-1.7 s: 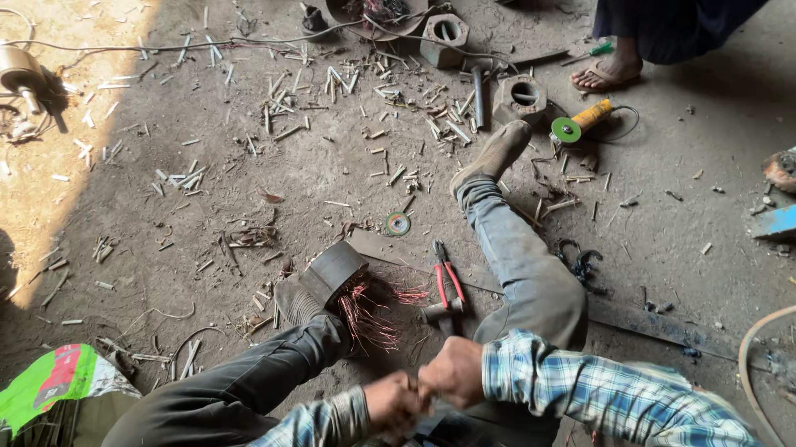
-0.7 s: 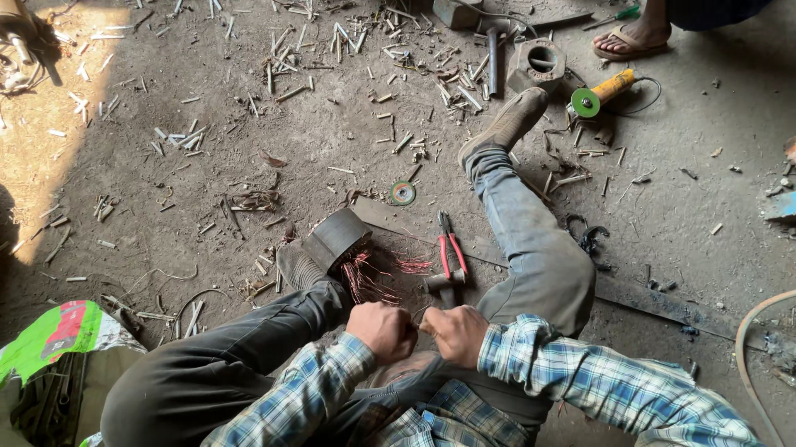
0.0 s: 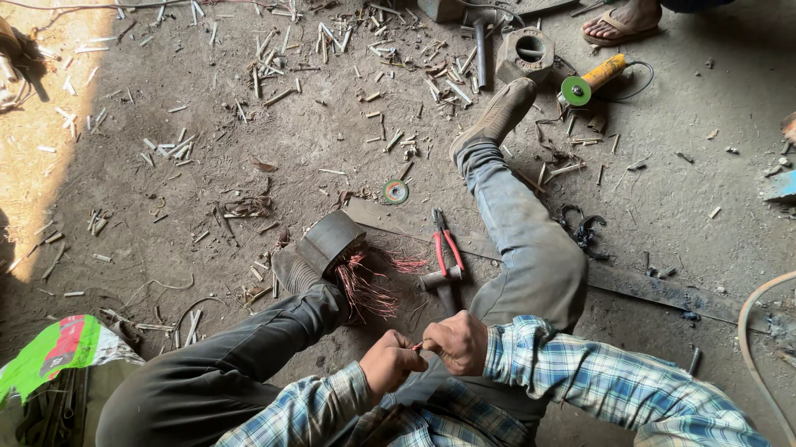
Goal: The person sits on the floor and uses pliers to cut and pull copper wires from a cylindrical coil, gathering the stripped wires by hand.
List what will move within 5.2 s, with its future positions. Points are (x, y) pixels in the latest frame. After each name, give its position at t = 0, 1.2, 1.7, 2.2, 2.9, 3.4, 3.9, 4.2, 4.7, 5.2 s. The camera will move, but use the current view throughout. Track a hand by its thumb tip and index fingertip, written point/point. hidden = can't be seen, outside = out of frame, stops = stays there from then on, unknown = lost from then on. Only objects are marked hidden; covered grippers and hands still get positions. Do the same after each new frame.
small twisted copper wire bundle: (417, 346) (609, 390) hidden hidden hidden hidden hidden hidden hidden hidden
bunch of long copper wire strands: hidden hidden hidden hidden hidden (349, 274) (303, 271) (306, 271) (317, 269) (351, 277)
left hand: (422, 363)/(406, 370) (253, 327)/(240, 292) (290, 337)/(288, 308) (322, 280)/(312, 270) (365, 301)/(361, 297) (340, 273)/(347, 263) (307, 278)/(314, 272) (311, 277)/(319, 272) (320, 277)/(328, 273) (345, 279)/(353, 279)
right hand: (430, 345)/(433, 342) (613, 389)/(612, 387) (577, 387)/(583, 382) (497, 247)/(488, 237) (380, 265)/(381, 266) (374, 286)/(373, 287) (365, 280)/(370, 276) (372, 269)/(375, 268) (384, 284)/(387, 284) (371, 303)/(374, 303)

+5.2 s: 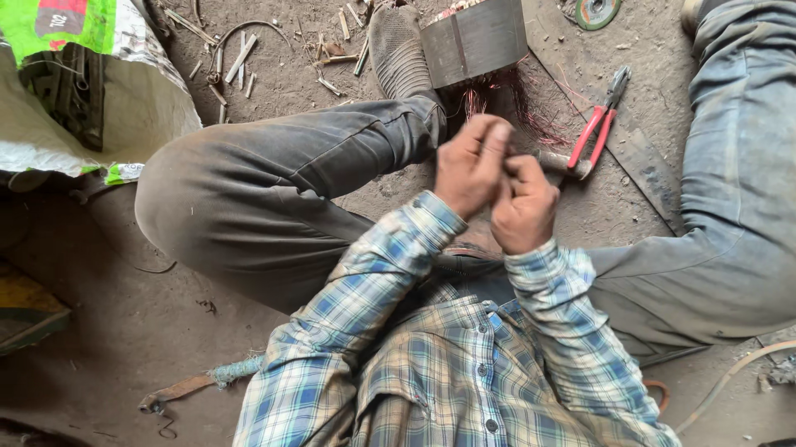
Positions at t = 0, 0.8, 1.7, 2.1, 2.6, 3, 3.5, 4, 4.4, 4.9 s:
bunch of long copper wire strands: (500, 124) (443, 68) (448, 67) (480, 100) (445, 74) (430, 66) (437, 68) (444, 72) (445, 72) (457, 82)
left hand: (498, 128)/(503, 130) (448, 90)/(457, 75) (451, 89)/(461, 81) (480, 114)/(493, 115) (447, 94)/(458, 89) (435, 85)/(444, 80) (442, 87)/(451, 83) (445, 90)/(454, 87) (445, 90)/(453, 89) (456, 103)/(465, 104)
right hand: (503, 171)/(504, 172) (481, 106)/(489, 96) (484, 120)/(497, 125) (532, 182)/(532, 188) (491, 137)/(487, 139) (482, 106)/(488, 101) (481, 108)/(487, 107) (489, 104)/(495, 111) (493, 128)/(502, 126) (525, 178)/(530, 181)

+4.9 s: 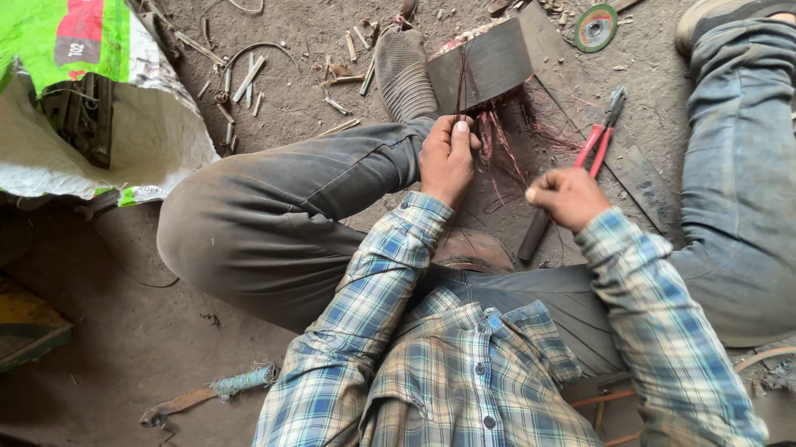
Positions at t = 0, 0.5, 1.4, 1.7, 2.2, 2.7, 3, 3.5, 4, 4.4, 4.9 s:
grey cylindrical stator coil: (480, 67) (480, 67) (480, 67) (480, 67) (489, 69) (502, 60) (492, 61) (487, 66) (480, 82) (492, 66) (483, 73)
bunch of long copper wire strands: (461, 104) (515, 156) (431, 90) (441, 93) (458, 94) (478, 45) (463, 40) (452, 50) (450, 63) (449, 73) (498, 157)
left hand: (462, 125)/(470, 125) (518, 162)/(533, 163) (447, 109)/(458, 110) (452, 111)/(463, 112) (479, 105)/(465, 104) (505, 88)/(469, 66) (494, 87)/(458, 64) (487, 80)/(459, 60) (459, 58)/(447, 52) (485, 90)/(466, 95) (507, 151)/(506, 166)
right hand: (527, 194)/(531, 197) (553, 228)/(551, 232) (495, 130)/(500, 127) (499, 129)/(508, 129) (508, 130)/(515, 131) (506, 127)/(511, 127) (496, 130)/(501, 130) (509, 144)/(514, 140) (507, 154)/(519, 165) (548, 221)/(554, 226) (519, 192)/(516, 193)

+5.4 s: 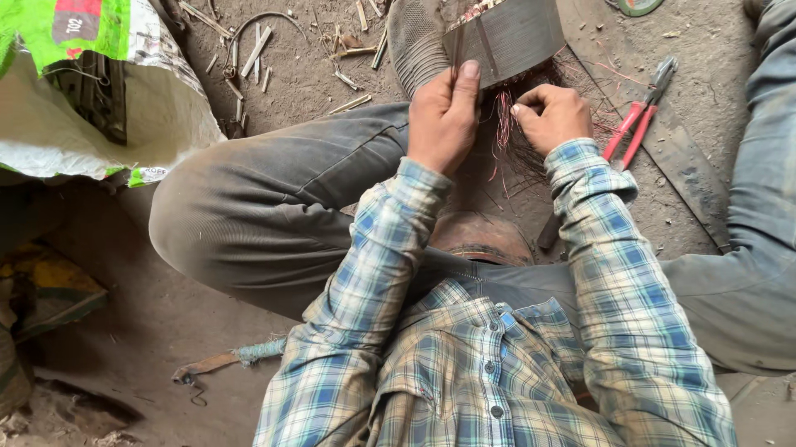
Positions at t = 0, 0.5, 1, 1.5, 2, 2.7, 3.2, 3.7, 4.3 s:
grey cylindrical stator coil: (505, 38) (509, 36) (508, 28) (518, 34) stops
bunch of long copper wire strands: (456, 56) (526, 31) (528, 19) (462, 19) (471, 17) (472, 22) (472, 23) (471, 22) (462, 21)
left hand: (470, 64)/(472, 93) (543, 55)/(513, 44) (539, 50)/(510, 43) (506, 35)/(473, 49) (511, 38)/(477, 54) (510, 39)/(477, 60) (509, 39)/(475, 60) (508, 39)/(474, 60) (500, 40)/(473, 54)
right hand: (518, 109)/(525, 105) (522, 102)/(533, 100) (534, 106)/(537, 107) (542, 94)/(553, 94) (551, 103)/(556, 114) (534, 111)/(542, 118) (544, 116)/(537, 102) (540, 126)/(547, 123) (551, 113)/(551, 116)

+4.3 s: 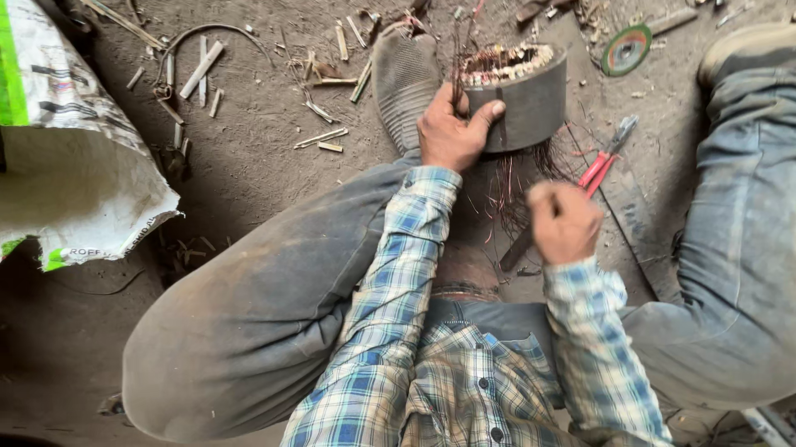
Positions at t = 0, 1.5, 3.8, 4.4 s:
left hand: (497, 103)/(466, 110) (487, 89)/(452, 97) unknown
right hand: (542, 187)/(540, 186) (546, 157)/(545, 157) (501, 180)/(501, 169) (519, 143)/(527, 148)

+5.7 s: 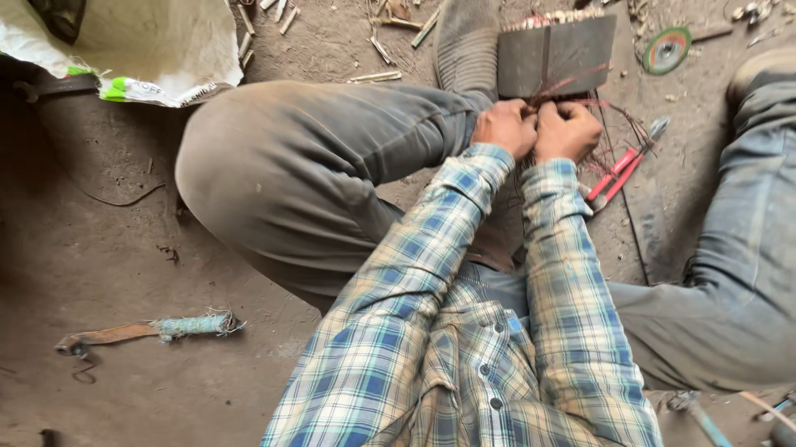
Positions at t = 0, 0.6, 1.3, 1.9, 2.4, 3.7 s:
grey cylindrical stator coil: (556, 56) (556, 56) (556, 56) (556, 56) (570, 55) (589, 68)
red-handled pliers: (628, 164) (628, 164) (631, 158) (672, 168) (558, 189) (554, 164)
bunch of long copper wire strands: (542, 94) (550, 95) (531, 56) (547, 33) (573, 28) (596, 34)
left hand: (537, 115)/(530, 110) (536, 118)/(527, 117) (541, 74)/(529, 77) (546, 49)/(525, 55) (551, 50)/(548, 19) (582, 41)/(580, 28)
right hand: (551, 102)/(555, 106) (553, 121)/(555, 128) (599, 172)/(626, 177) (641, 168)/(645, 167) (546, 217)/(545, 190) (538, 193)/(547, 167)

